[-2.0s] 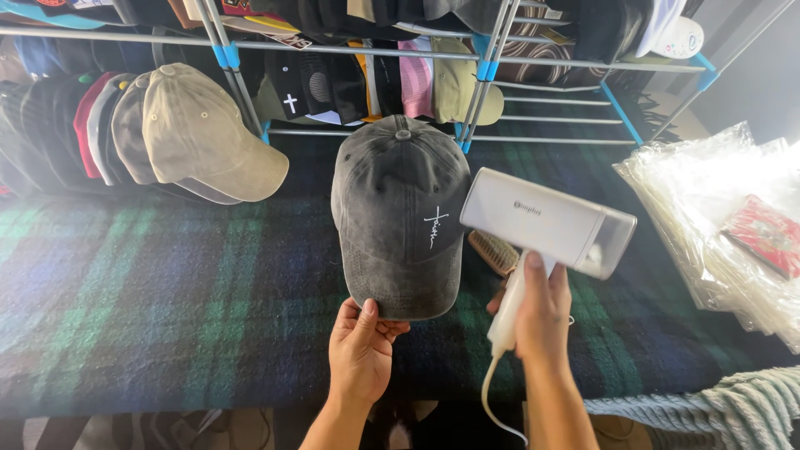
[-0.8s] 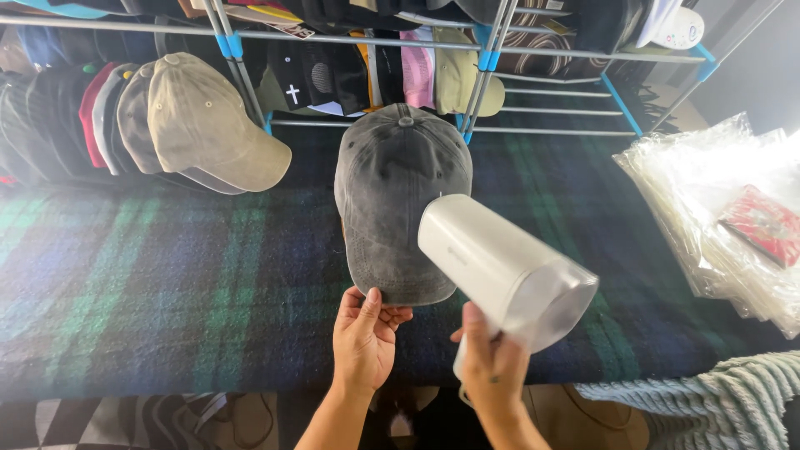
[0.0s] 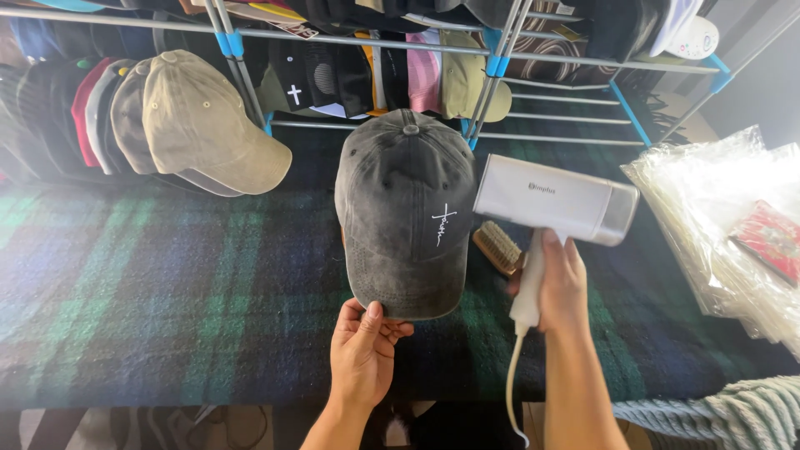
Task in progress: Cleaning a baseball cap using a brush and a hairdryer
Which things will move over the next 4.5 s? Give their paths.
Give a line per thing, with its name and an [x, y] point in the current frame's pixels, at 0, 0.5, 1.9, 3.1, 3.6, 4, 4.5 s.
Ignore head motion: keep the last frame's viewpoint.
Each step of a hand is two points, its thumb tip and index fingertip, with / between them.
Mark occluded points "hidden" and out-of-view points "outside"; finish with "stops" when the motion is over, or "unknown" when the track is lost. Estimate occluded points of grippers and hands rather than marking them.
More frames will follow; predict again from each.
white handheld steamer (hairdryer-like): [552, 206] [554, 160] [515, 135] [400, 307] [257, 247] [423, 212] [544, 273]
left hand: [373, 305]/[373, 307] [375, 304]/[373, 307] [372, 304]/[372, 307] [307, 318]/[365, 280] [310, 324]/[365, 285] [341, 309]/[369, 286] [365, 304]/[382, 294]
right hand: [547, 230]/[536, 234] [553, 179]/[550, 200] [532, 143]/[513, 168] [429, 356]/[444, 307] [307, 287]/[336, 254] [442, 283]/[451, 267] [553, 313]/[548, 294]

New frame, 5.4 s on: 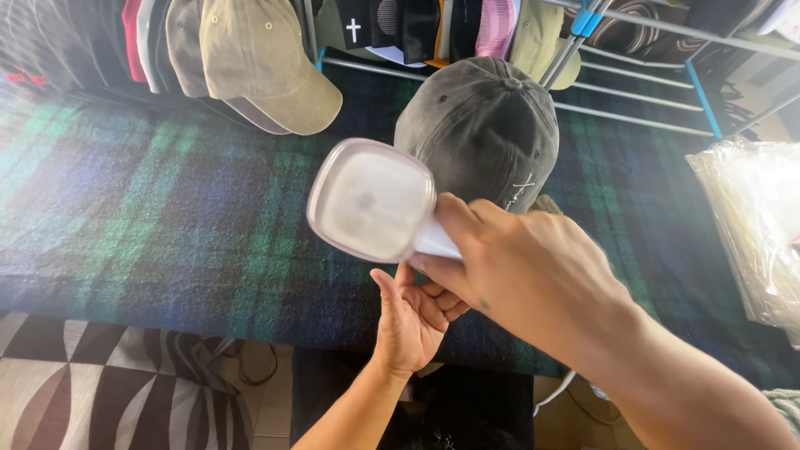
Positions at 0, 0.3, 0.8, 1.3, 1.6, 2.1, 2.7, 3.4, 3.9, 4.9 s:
white handheld steamer (hairdryer-like): [378, 204] [347, 211] [675, 253] [636, 252] [612, 225] [642, 160] [589, 272] [611, 146] [689, 122] [633, 25]
left hand: [374, 277]/[429, 241] [376, 271]/[430, 248] [397, 248]/[381, 239] [448, 36]/[462, 88] [426, 52]/[435, 97] [407, 85]/[438, 101] [399, 96]/[430, 105] [399, 101]/[431, 124] [524, 2]/[520, 39] [457, 27]/[474, 87]
right hand: [419, 265]/[449, 215] [394, 246]/[412, 196] [647, 295]/[671, 267] [617, 301]/[640, 270] [593, 275]/[618, 252] [645, 184]/[623, 199] [577, 304]/[558, 300] [623, 160]/[596, 180] [693, 175]/[674, 189] [657, 35]/[636, 67]

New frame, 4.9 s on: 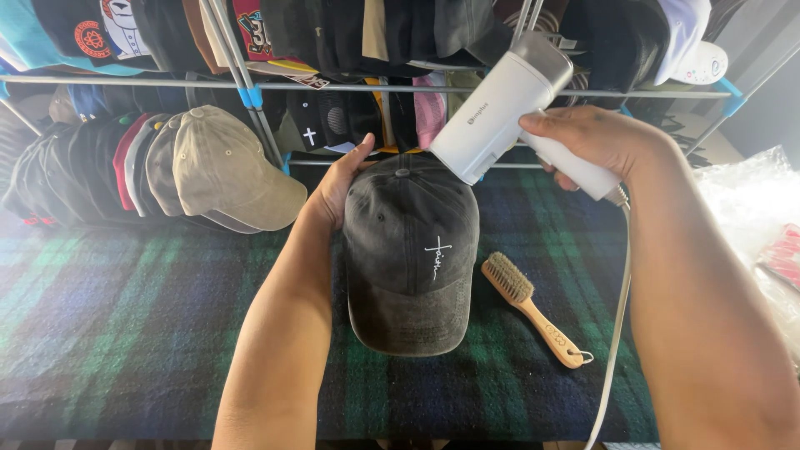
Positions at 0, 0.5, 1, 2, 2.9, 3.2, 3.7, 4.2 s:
white handheld steamer (hairdryer-like): [505, 114] [521, 194] [556, 228] [446, 179] [402, 164] [294, 289] [343, 350] [248, 340]
left hand: [369, 133]/[396, 176] [372, 134]/[405, 170] [350, 161]/[371, 177] [372, 314]/[383, 312] [370, 318]/[378, 313] [370, 321]/[379, 316] [372, 326]/[379, 309] [298, 400]/[306, 345]
right hand: [521, 121]/[523, 142] [538, 200]/[534, 222] [564, 250]/[551, 266] [469, 243]/[491, 218] [425, 235]/[464, 187] [352, 319]/[370, 252] [407, 380]/[387, 316] [310, 370]/[300, 310]

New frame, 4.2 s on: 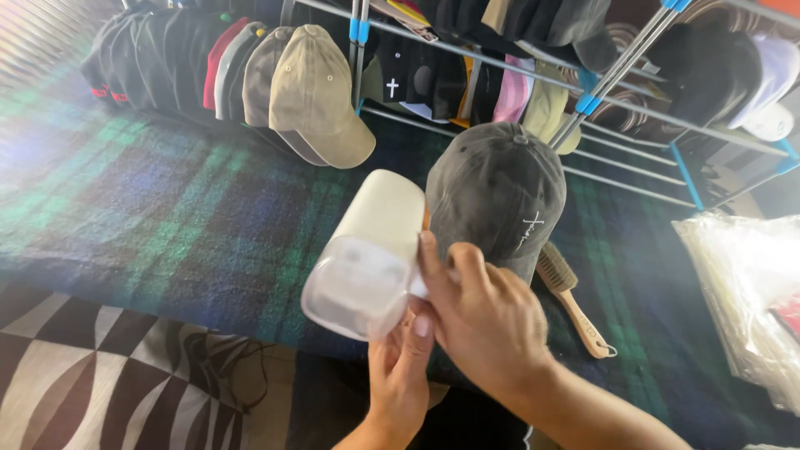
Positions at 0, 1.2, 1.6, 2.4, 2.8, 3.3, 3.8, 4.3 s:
white handheld steamer (hairdryer-like): [369, 254] [398, 223] [374, 183] [405, 195] [373, 186] [537, 300] [679, 259] [650, 265]
left hand: [414, 314]/[413, 272] [421, 246]/[422, 268] [389, 208]/[380, 223] [430, 231]/[424, 250] [391, 209]/[387, 226] [559, 352]/[548, 326] [604, 401]/[596, 373] [433, 368]/[435, 377]
right hand: [416, 294]/[429, 237] [532, 260]/[539, 239] [532, 256]/[542, 234] [567, 205]/[556, 191] [565, 201]/[556, 188] [547, 395]/[546, 346] [661, 308]/[661, 301] [637, 302]/[655, 294]

